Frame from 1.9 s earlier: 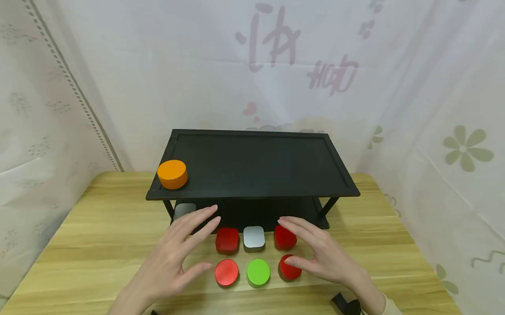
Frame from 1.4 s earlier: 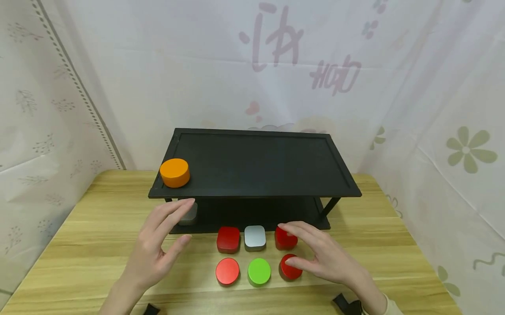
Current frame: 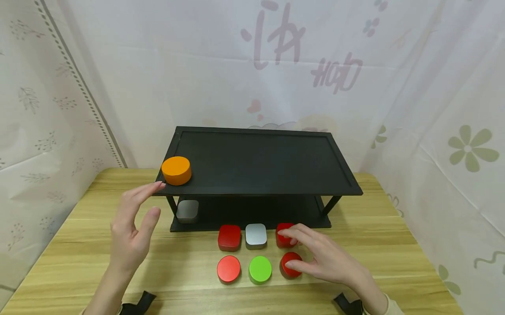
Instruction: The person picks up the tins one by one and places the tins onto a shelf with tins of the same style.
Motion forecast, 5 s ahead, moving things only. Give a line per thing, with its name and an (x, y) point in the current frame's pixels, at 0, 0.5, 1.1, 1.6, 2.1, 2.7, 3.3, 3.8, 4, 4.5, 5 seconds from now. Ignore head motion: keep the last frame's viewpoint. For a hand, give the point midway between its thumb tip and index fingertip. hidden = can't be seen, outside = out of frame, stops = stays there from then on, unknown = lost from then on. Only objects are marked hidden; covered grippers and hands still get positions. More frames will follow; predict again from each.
left hand: (150, 197) (143, 188) (141, 183) (149, 185) (152, 186) stops
right hand: (278, 253) (281, 253) (284, 254) (286, 256) (287, 260) (286, 266) (284, 268) (285, 269) (285, 269) (288, 267) (285, 262)

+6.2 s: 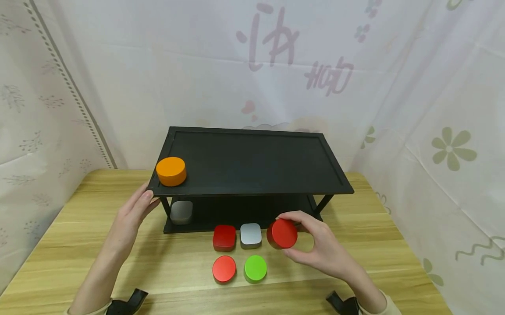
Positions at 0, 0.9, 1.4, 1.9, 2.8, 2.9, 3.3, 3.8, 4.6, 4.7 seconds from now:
dark red round tin: (282, 234) (264, 211) (254, 195) (246, 180) (229, 169) (228, 169) (223, 169) stops
right hand: (275, 236) (256, 213) (245, 197) (237, 181) (221, 169) (219, 168) (214, 168) stops

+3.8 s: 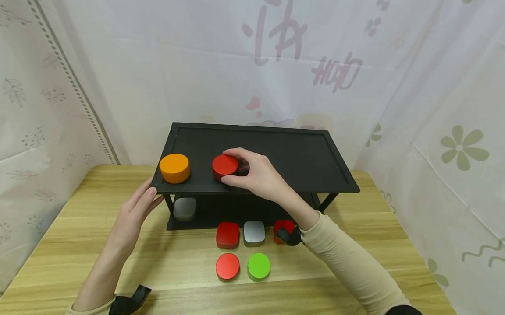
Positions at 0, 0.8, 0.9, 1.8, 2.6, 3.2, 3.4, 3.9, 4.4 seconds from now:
right hand: (216, 167) (218, 167) (219, 167) (234, 171) (247, 182) (260, 196) (261, 202) (258, 219) (258, 230)

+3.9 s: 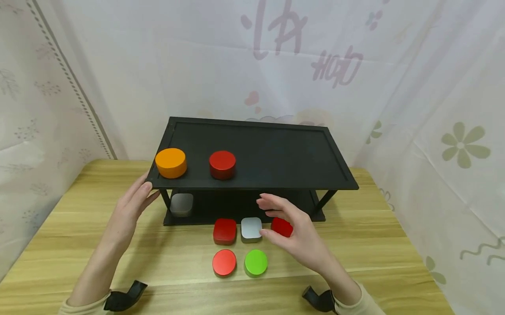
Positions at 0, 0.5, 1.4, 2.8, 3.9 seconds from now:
right hand: (255, 215) (255, 227) (249, 241) (245, 265) (246, 268)

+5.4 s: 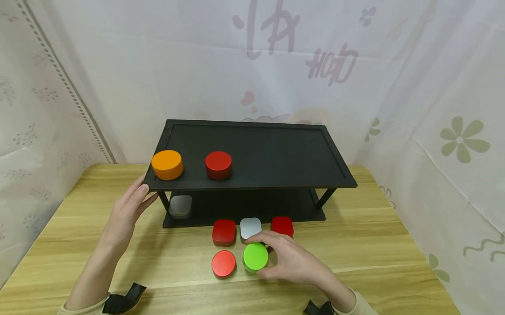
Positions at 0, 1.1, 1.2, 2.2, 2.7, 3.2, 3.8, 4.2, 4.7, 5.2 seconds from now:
green round tin: (255, 258) (260, 239) (260, 238) (270, 206) (271, 196) (272, 183) (270, 168) (267, 166) (266, 166) (263, 166)
right hand: (244, 260) (250, 242) (250, 240) (260, 209) (262, 198) (263, 184) (260, 168) (259, 165) (256, 164) (254, 164)

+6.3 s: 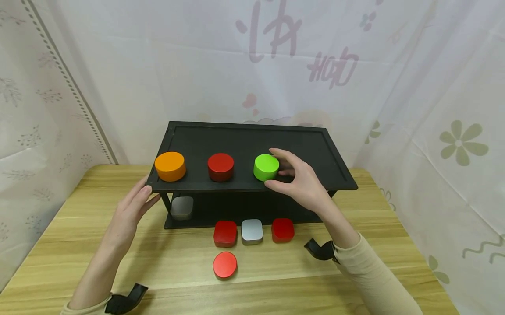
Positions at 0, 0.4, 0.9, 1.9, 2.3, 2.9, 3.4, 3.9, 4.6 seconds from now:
right hand: (262, 168) (268, 172) (275, 178) (264, 215) (252, 228) (236, 244) (227, 254) (220, 261) (217, 264)

